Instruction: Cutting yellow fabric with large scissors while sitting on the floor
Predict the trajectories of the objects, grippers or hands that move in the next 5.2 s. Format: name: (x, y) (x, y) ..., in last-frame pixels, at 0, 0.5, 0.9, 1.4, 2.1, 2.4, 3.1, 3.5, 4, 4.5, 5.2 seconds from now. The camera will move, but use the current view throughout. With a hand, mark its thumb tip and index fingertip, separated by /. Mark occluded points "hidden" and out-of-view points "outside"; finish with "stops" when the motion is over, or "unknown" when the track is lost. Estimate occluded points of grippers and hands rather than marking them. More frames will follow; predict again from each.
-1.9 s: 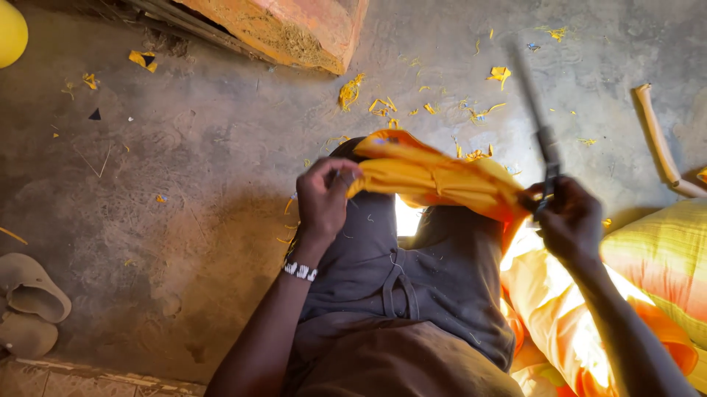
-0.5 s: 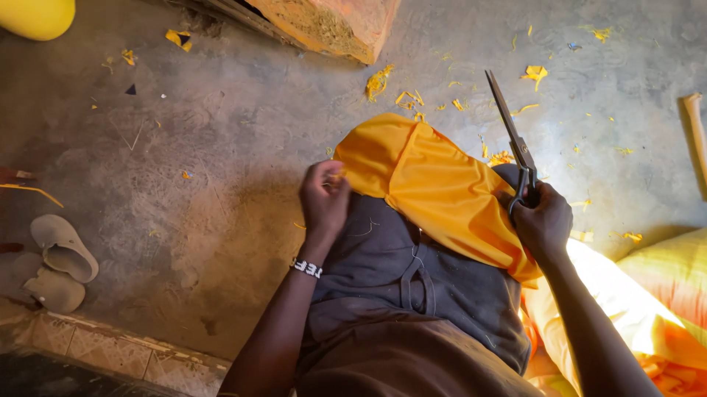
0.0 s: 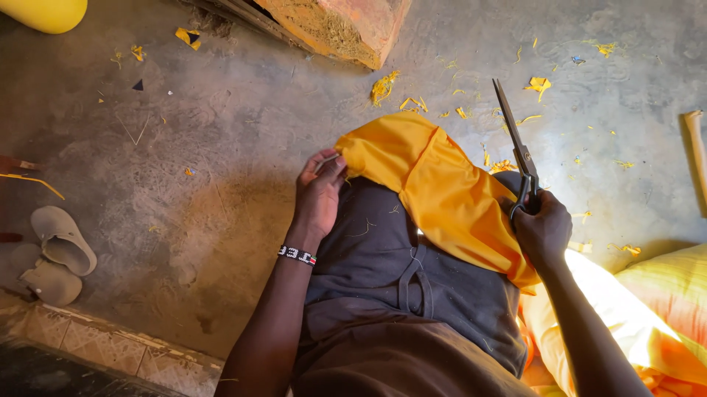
large black-handled scissors: (523, 156) (524, 160) (525, 157) (518, 155) (471, 228) (455, 223) (449, 211) (444, 202) (472, 219) (468, 215) (461, 218)
yellow fabric garment: (442, 190) (453, 189) (455, 198) (451, 198) (452, 194) (452, 193) (449, 189) (447, 187) (451, 194) (449, 188) (455, 191)
left hand: (345, 157)/(336, 151) (372, 142)/(380, 152) (390, 191)/(387, 172) (381, 202)/(369, 184) (369, 197)/(368, 194) (368, 199)/(369, 196) (367, 198)/(369, 197) (363, 193)/(370, 197) (368, 198)/(369, 196) (367, 193)/(366, 189) (365, 202)/(371, 193)
right hand: (504, 203)/(523, 210) (510, 205)/(526, 210) (508, 204)/(529, 210) (512, 204)/(530, 213) (504, 269)/(516, 252) (476, 249)/(498, 250) (468, 245)/(494, 236) (478, 245)/(487, 235) (505, 259)/(526, 262) (498, 250)/(528, 257) (486, 260)/(519, 262)

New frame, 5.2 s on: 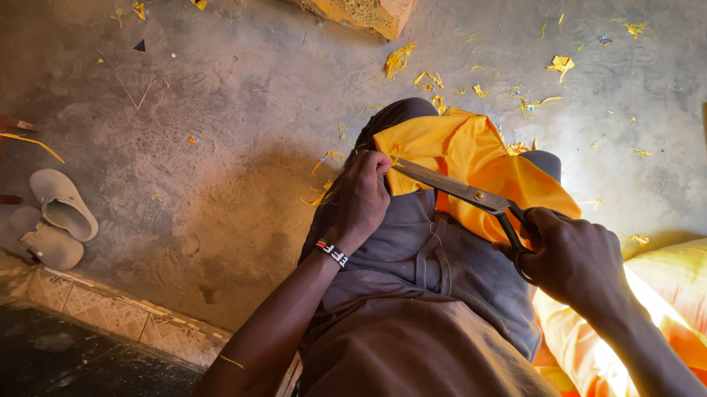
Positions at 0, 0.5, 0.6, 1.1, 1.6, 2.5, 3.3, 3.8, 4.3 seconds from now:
large black-handled scissors: (479, 196) (476, 198) (473, 197) (481, 189) (381, 145) (456, 101) (435, 119) (434, 117) (426, 116)
yellow fabric garment: (475, 168) (477, 166) (476, 167) (483, 167) (489, 187) (517, 189) (513, 199) (510, 205) (508, 207)
left hand: (379, 175)/(386, 166) (381, 170)/(384, 166) (382, 170)/(386, 165) (361, 159)/(364, 157) (295, 194)/(299, 187) (400, 157)/(424, 125) (399, 175)/(404, 161) (383, 156)/(388, 160) (383, 173)/(388, 174)
right hand: (502, 241)/(537, 244) (503, 250)/(529, 232) (494, 248)/(528, 231) (496, 249)/(530, 251) (403, 206)/(414, 188) (434, 163)/(448, 166) (421, 163)/(433, 170) stops

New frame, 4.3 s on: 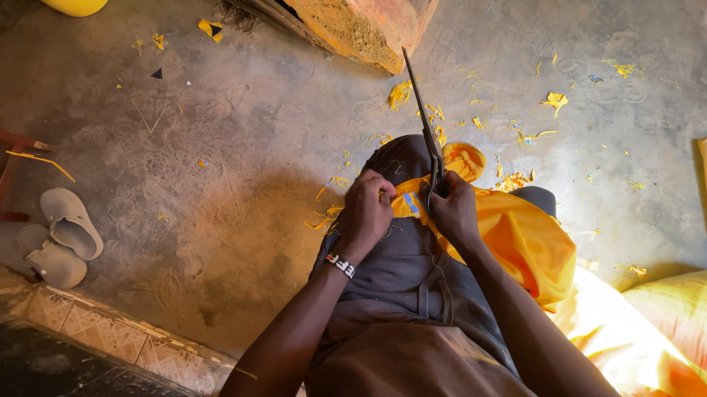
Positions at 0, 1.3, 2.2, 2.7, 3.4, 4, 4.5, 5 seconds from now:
large black-handled scissors: (430, 141) (485, 223) (471, 217) (481, 212) (476, 205) (479, 205) (463, 209) (449, 135)
yellow fabric garment: (508, 229) (482, 210) (480, 204) (474, 200) (472, 221) (469, 222) (472, 224) (530, 227)
left hand: (388, 194)/(393, 194) (387, 189)/(387, 189) (391, 195)/(389, 195) (382, 187)/(382, 187) (382, 187)/(382, 184) (375, 180)/(377, 179) (375, 181)/(380, 183) (321, 185)/(325, 211)
right hand: (422, 186)/(433, 193) (514, 272)/(531, 256) (511, 263)/(523, 237) (512, 264)/(535, 245) (525, 246)/(537, 222) (505, 260)/(537, 244) (507, 242)/(517, 233) (440, 189)/(464, 184)

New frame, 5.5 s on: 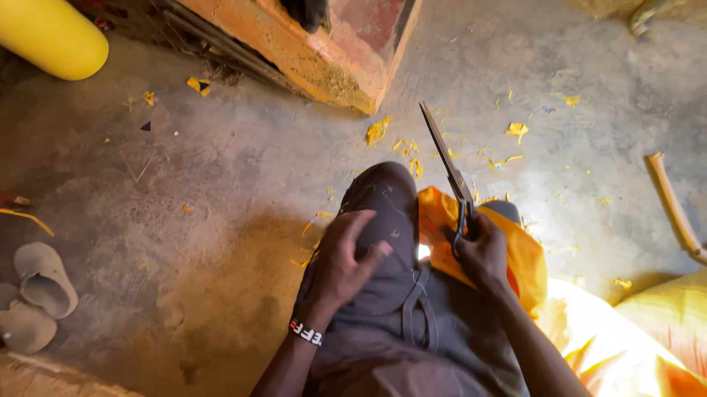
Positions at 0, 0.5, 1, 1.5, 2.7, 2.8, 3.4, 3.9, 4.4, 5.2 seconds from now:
large black-handled scissors: (456, 182) (481, 182) (509, 154) (501, 157) (523, 223) (527, 227) (512, 218) (495, 205) (494, 202) (500, 207)
yellow fabric garment: (510, 248) (524, 258) (525, 237) (524, 243) (493, 235) (496, 235) (492, 236) (488, 230) (483, 228) (490, 232)
left hand: (389, 248)/(374, 213) (467, 221)/(456, 203) (446, 185)/(457, 155) (460, 181)/(458, 182) (456, 179)/(446, 137) (459, 181)/(450, 141) (466, 189)/(461, 145) (465, 189)/(457, 141) (468, 185)/(455, 136) (471, 197)/(468, 166)
right hand: (436, 233)/(457, 234) (461, 234)/(465, 221) (463, 188)/(479, 192) (462, 199)/(478, 201) (515, 280)/(545, 283) (518, 284)/(548, 288) (497, 277)/(540, 278) (476, 270)/(523, 259) (480, 259)/(509, 255) (484, 263)/(523, 256)

